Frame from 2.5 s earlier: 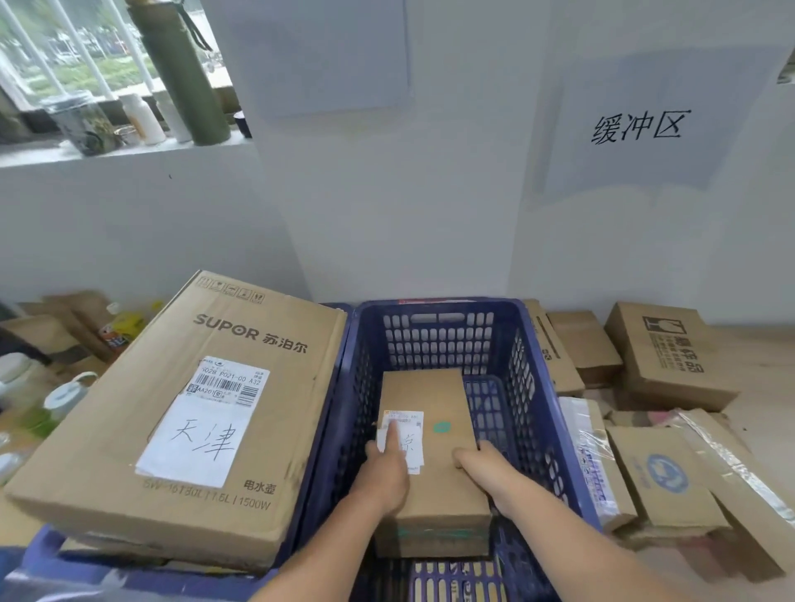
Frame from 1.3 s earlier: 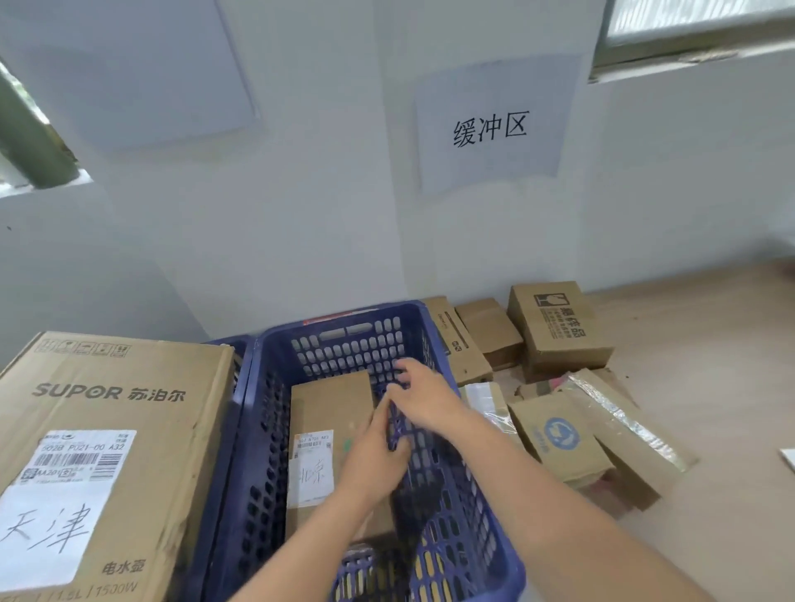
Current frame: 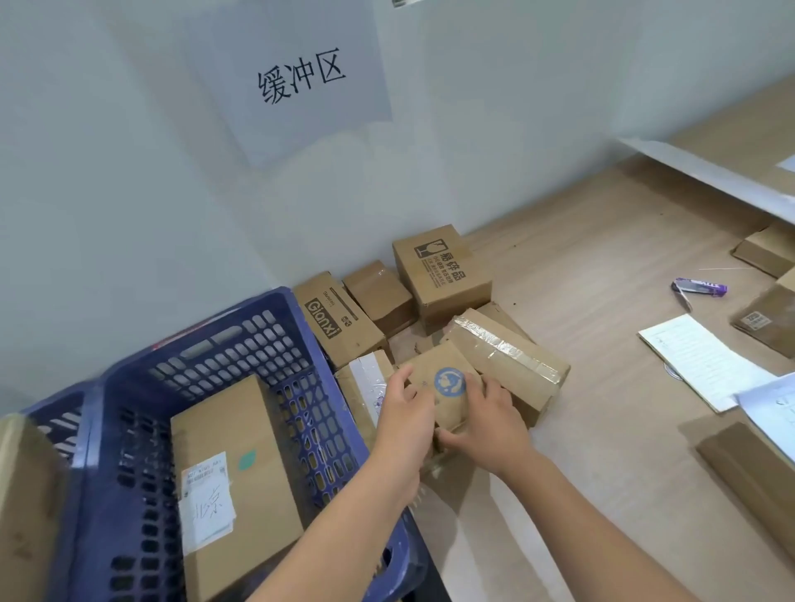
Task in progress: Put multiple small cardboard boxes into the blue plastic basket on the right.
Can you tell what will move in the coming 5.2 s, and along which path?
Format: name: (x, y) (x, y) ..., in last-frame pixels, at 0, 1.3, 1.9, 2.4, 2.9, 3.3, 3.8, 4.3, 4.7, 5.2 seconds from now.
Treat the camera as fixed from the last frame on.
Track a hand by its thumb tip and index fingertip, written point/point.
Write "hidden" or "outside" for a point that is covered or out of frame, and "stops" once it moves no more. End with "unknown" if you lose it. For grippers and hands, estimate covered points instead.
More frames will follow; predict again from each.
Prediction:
small cardboard box with blue round logo: (445, 391) outside outside outside (216, 568) (268, 437) (285, 390) (279, 381) (288, 383) (293, 384)
left hand: (425, 390)/(416, 360) outside outside outside outside (221, 491)/(232, 467) (261, 428)/(271, 408) (260, 415)/(279, 398) (271, 420)/(278, 407) (259, 372)/(259, 355)
right hand: (434, 428)/(467, 372) outside outside outside (239, 596)/(229, 558) (274, 459)/(290, 420) (273, 429)/(302, 377) (264, 415)/(285, 373) (284, 404)/(302, 370) (373, 304)/(362, 283)

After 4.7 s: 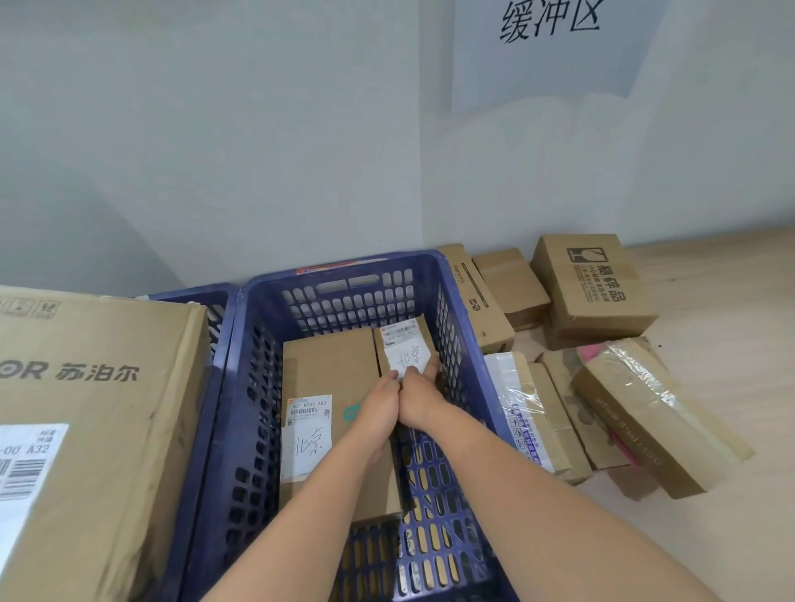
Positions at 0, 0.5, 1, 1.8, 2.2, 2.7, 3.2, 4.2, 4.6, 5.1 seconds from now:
narrow cardboard box with clear tape: (658, 416) (658, 416) (640, 388) (421, 307) (378, 302) (401, 388) (424, 432) (433, 470) (432, 467) (432, 463)
left hand: (394, 385)/(397, 372) (421, 340)/(417, 319) (444, 384)/(436, 353) (381, 360)/(383, 288) (341, 352)/(259, 260) (378, 418)/(361, 385) (410, 465)/(412, 442) (417, 489)/(402, 456) (376, 444)/(390, 441) (404, 431)/(407, 427)
right hand: (408, 373)/(429, 344) (567, 308)/(556, 280) (641, 412)/(678, 364) (516, 316)/(437, 302) (464, 333)/(431, 283) (435, 428)/(421, 392) (430, 477)/(461, 422) (437, 535)/(444, 493) unknown

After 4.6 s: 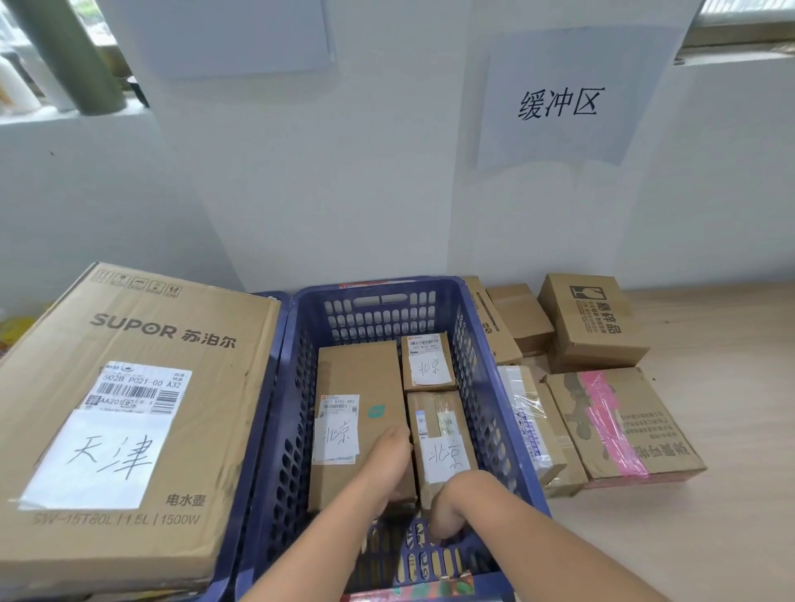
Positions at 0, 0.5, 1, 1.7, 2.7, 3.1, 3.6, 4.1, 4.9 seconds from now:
cardboard box with pink tape: (622, 425) (622, 425) (615, 425) (698, 339) (457, 388) (466, 359) (451, 386) (425, 291) (374, 370)
left hand: (403, 428)/(413, 431) (425, 421)/(427, 422) (443, 427)/(437, 430) (431, 416)/(433, 404) (298, 375)/(341, 354) (348, 385)/(342, 343) (414, 376)/(450, 286) (355, 305)/(342, 302) (349, 394)/(303, 382)

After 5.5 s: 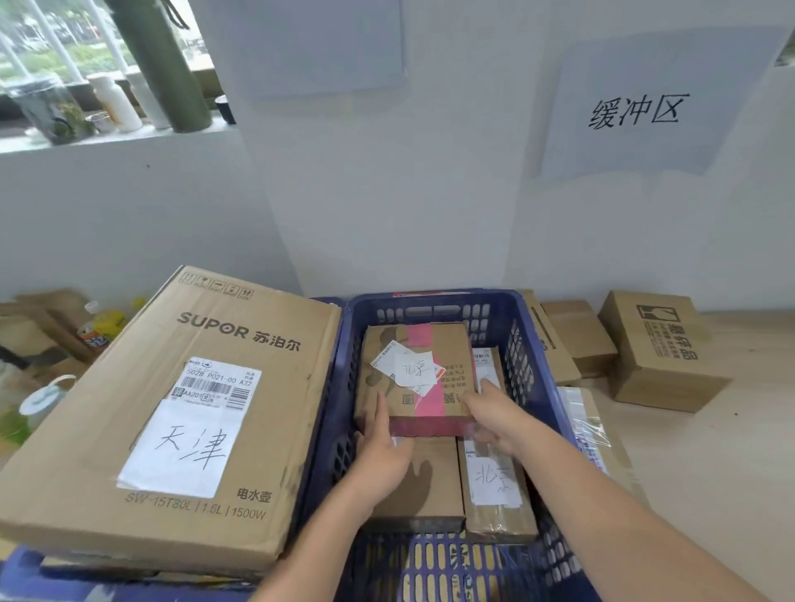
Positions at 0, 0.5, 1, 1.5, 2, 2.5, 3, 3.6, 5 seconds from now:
cardboard box with pink tape: (416, 377) (423, 376) (423, 377) (426, 380) (409, 393) stops
cardboard box with white and purple tape: (589, 434) (589, 434) (593, 451) (630, 422) (598, 370) (455, 386) (465, 369) (458, 377) (423, 564)
left hand: (408, 433)/(377, 386) (476, 422)/(450, 375) (467, 428)/(438, 382) (466, 436)/(437, 383) (509, 417)/(491, 357) (403, 417)/(402, 366) (405, 410)/(375, 337) (456, 431)/(445, 398) (383, 571)/(388, 516)
right hand: (462, 395)/(450, 388) (627, 393)/(639, 378) (579, 458)/(588, 439) (663, 448)/(650, 433) (674, 415)/(634, 369) (489, 407)/(494, 364) (520, 403)/(489, 375) (496, 417)/(526, 351) (457, 559)/(462, 553)

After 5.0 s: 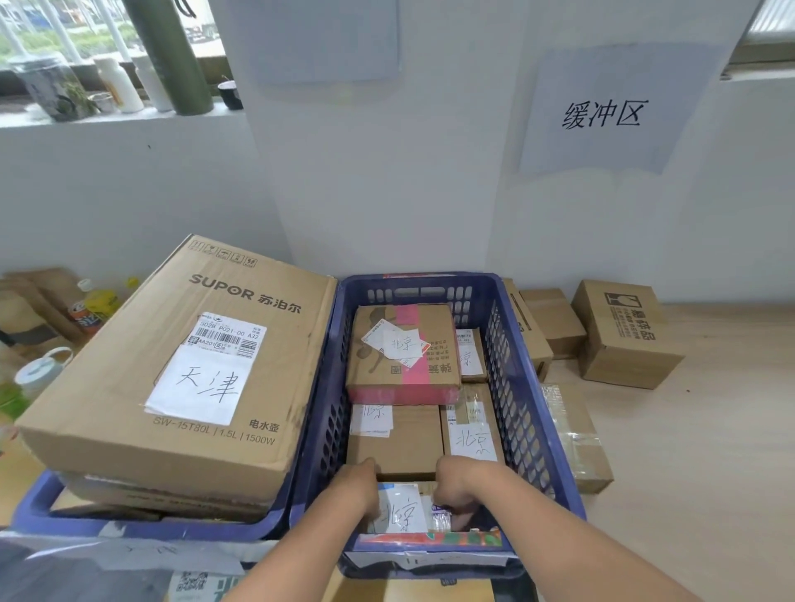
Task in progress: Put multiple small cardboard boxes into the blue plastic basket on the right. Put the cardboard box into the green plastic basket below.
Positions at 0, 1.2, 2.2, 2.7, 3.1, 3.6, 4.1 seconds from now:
flat cardboard box with clear tape and green print: (574, 437) (549, 434) (509, 309) (457, 306) (461, 324) (476, 322) outside
left hand: (372, 514)/(377, 471) (423, 393)/(414, 390) (422, 319)/(430, 306) (327, 303)/(362, 293) (349, 299)/(372, 287) (398, 321)/(379, 284) outside/(140, 487)
right hand: (438, 504)/(443, 500) (568, 436)/(578, 454) (565, 322)/(592, 286) (549, 320)/(521, 318) (511, 337)/(526, 299) (535, 334)/(538, 283) outside/(619, 462)

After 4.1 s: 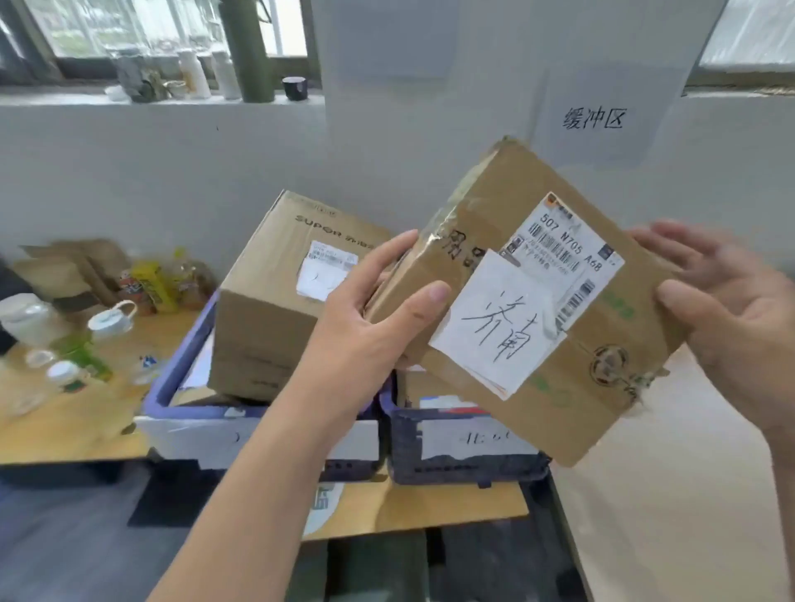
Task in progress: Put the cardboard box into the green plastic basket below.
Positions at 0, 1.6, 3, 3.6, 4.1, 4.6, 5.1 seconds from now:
flat cardboard box with clear tape and green print: (528, 302) outside hidden hidden hidden hidden hidden
Gianxi cardboard box: (534, 296) (534, 296) (534, 296) (534, 296) (534, 296) (524, 284) (567, 258)
left hand: (450, 291)/(430, 235) outside (575, 483)/(544, 423) (505, 292)/(497, 274) (508, 268)/(500, 259) (502, 279)/(496, 270) (512, 271)/(502, 257)
right hand: (659, 286)/(659, 228) outside (689, 520)/(692, 481) (646, 335)/(656, 322) (561, 302)/(576, 304) (537, 297)/(537, 309) (592, 285)/(578, 298)

